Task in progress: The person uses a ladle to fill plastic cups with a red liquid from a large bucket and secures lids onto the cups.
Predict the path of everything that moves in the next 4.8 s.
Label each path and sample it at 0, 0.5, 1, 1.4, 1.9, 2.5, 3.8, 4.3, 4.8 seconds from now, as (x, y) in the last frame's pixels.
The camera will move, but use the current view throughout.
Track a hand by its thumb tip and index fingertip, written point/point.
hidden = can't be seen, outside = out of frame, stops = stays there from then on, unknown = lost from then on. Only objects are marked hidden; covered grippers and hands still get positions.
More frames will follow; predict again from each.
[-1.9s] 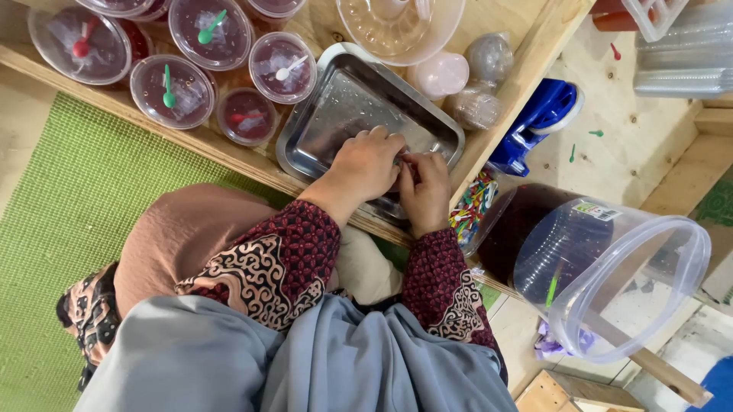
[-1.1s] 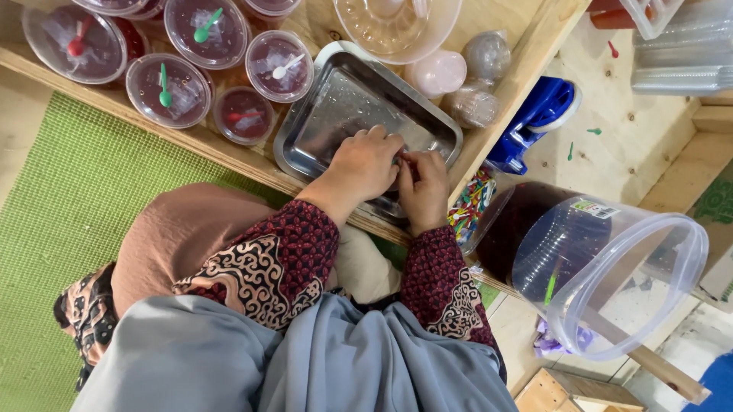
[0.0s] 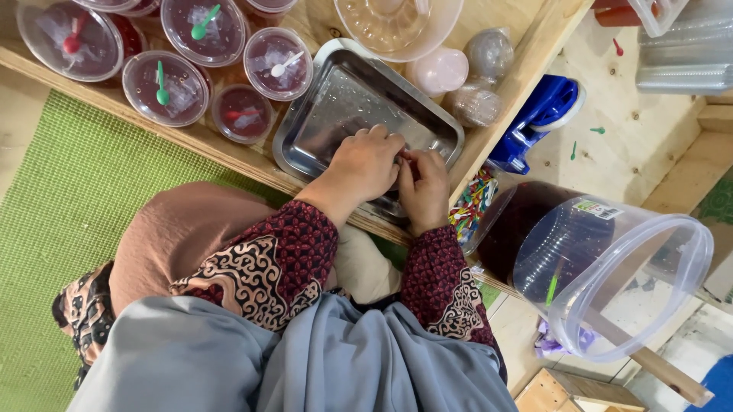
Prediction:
tiny green plastic spoon: hidden hidden hidden (398, 156) (396, 158) (392, 166) (396, 172) (397, 174) (394, 180)
right hand: (401, 160)/(403, 154) (401, 160)/(402, 154) (398, 161)/(401, 156) (406, 160)/(407, 155) (410, 159)/(409, 160) (414, 159)/(411, 162) (443, 211)/(447, 210) (443, 210)/(457, 199) (506, 199)/(509, 194)

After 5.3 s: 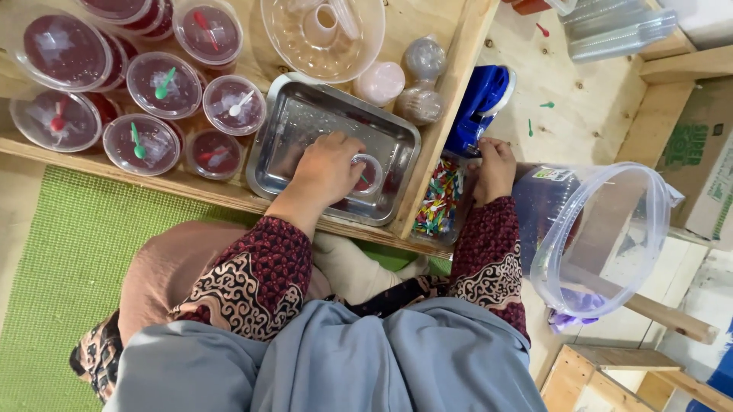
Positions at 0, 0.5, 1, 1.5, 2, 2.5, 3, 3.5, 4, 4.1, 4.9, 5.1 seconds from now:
tiny green plastic spoon: (363, 179) (363, 178) (363, 178) (362, 178) (361, 177) (359, 173) (365, 169) (365, 169) (368, 165) (368, 164) (372, 158) (370, 164)
right hand: (483, 138)/(484, 139) (490, 146)/(487, 148) (480, 139)/(480, 143) (472, 160)/(469, 164) (464, 158)/(465, 164) (459, 171)/(459, 175) (385, 183)/(386, 169) (374, 174)/(387, 173) (370, 176)/(383, 175) (370, 175)/(383, 174) (369, 164)/(375, 153) (370, 160)/(373, 153)

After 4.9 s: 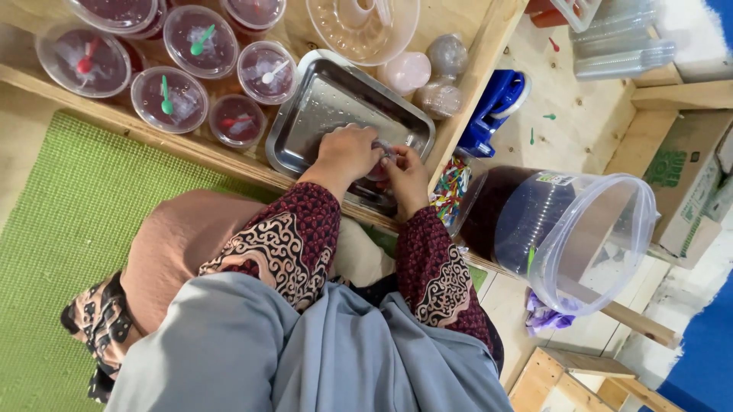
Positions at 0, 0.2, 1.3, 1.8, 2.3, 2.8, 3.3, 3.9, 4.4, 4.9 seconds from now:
small lidded cup of red liquid: (379, 161) (379, 160) (370, 194) (209, 124) outside stops
tiny green plastic spoon: (387, 153) (386, 157) (373, 191) (206, 125) outside outside stops
small clear open plastic cup: (440, 98) (440, 98) (440, 98) (440, 98) (440, 98) (440, 98) (440, 98) (440, 98) (440, 98) (471, 52)
left hand: (378, 151)/(371, 140) (376, 150)/(372, 141) (363, 239)/(352, 189) (169, 190)/(140, 134) (22, 25)/outside (62, 104)/outside (281, 246)/(277, 208) (404, 242)/(407, 225) (418, 152)/(423, 131) (411, 114)/(412, 91)
right hand: (384, 159)/(390, 149) (385, 155)/(388, 148) (390, 200)/(396, 193) (235, 150)/(235, 123) (84, 30)/outside (192, 122)/(187, 97) (299, 211)/(289, 201) (363, 225)/(374, 201) (407, 157)/(408, 146) (408, 37)/outside

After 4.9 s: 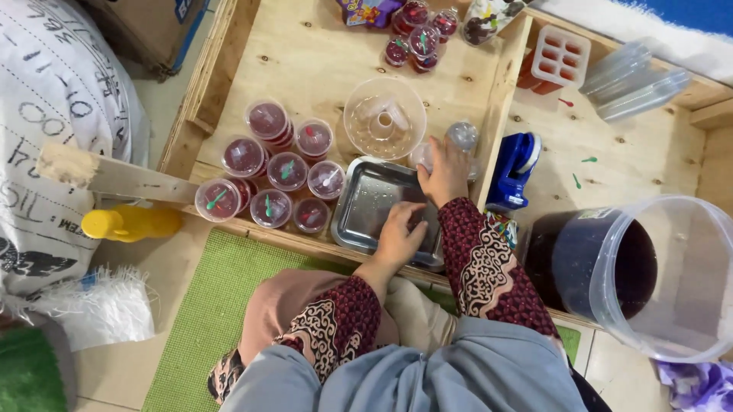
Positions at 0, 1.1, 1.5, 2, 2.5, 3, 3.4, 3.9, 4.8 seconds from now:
small clear open plastic cup: (460, 167) (442, 314) (406, 344) (424, 369) (412, 353) (412, 355) (418, 360) (438, 365) (617, 271)
lime green plastic ladle: (603, 297) (603, 297) (603, 297) (598, 275) (583, 265) (603, 264) (641, 283) (654, 305) outside
left hand: (425, 223)/(423, 205) (451, 351)/(455, 299) (413, 373)/(424, 329) (430, 400)/(440, 350) (419, 382)/(430, 335) (418, 384)/(427, 340) (423, 390)/(429, 340) (439, 393)/(452, 348) (621, 300)/(642, 249)
right hand: (420, 166)/(431, 137) (458, 334)/(466, 311) (519, 379)/(522, 366) (621, 314)/(611, 302) (580, 309)/(578, 299) (620, 297)/(612, 290) (659, 305)/(664, 299) (663, 328)/(675, 325) outside

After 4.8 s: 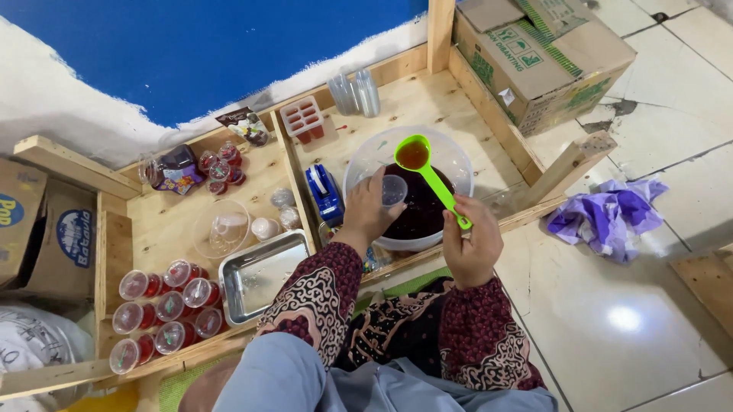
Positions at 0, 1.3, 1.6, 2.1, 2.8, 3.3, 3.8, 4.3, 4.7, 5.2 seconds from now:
lime green plastic ladle: (433, 179) (418, 184) (418, 187) (446, 175) (440, 184) (444, 173) (429, 182) (423, 185) (419, 187) (442, 170)
right hand: (445, 208)/(451, 207) (444, 241)/(453, 239) (444, 243)/(450, 243) (454, 200)/(460, 198) (450, 191)/(457, 188) (461, 200)/(468, 201) (455, 225)/(463, 224) (449, 235)/(457, 233) (445, 238)/(451, 235) (455, 204)/(460, 204)

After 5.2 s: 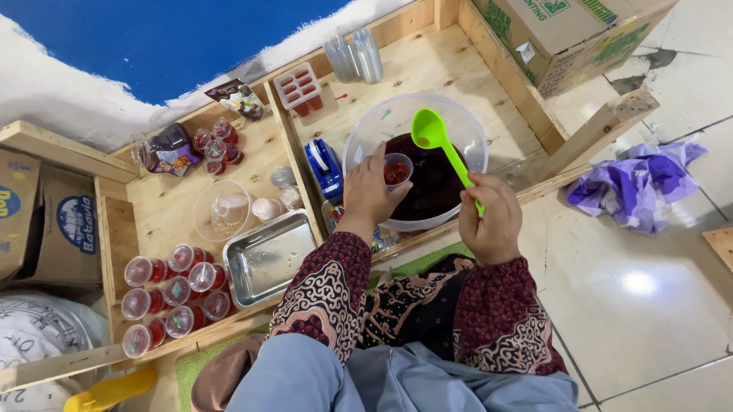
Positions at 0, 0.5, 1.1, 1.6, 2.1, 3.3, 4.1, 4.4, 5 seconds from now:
lime green plastic ladle: (449, 151) (442, 169) (449, 153) (439, 157) (427, 165) (420, 171) (441, 175) (441, 170) (435, 160)
right hand: (463, 191)/(469, 190) (439, 179)/(447, 173) (464, 173)/(472, 171) (464, 200)/(473, 199) (454, 224)/(466, 224) (446, 233)/(455, 232) (435, 176)/(445, 173) (441, 178)/(450, 173) (448, 190)/(457, 187)

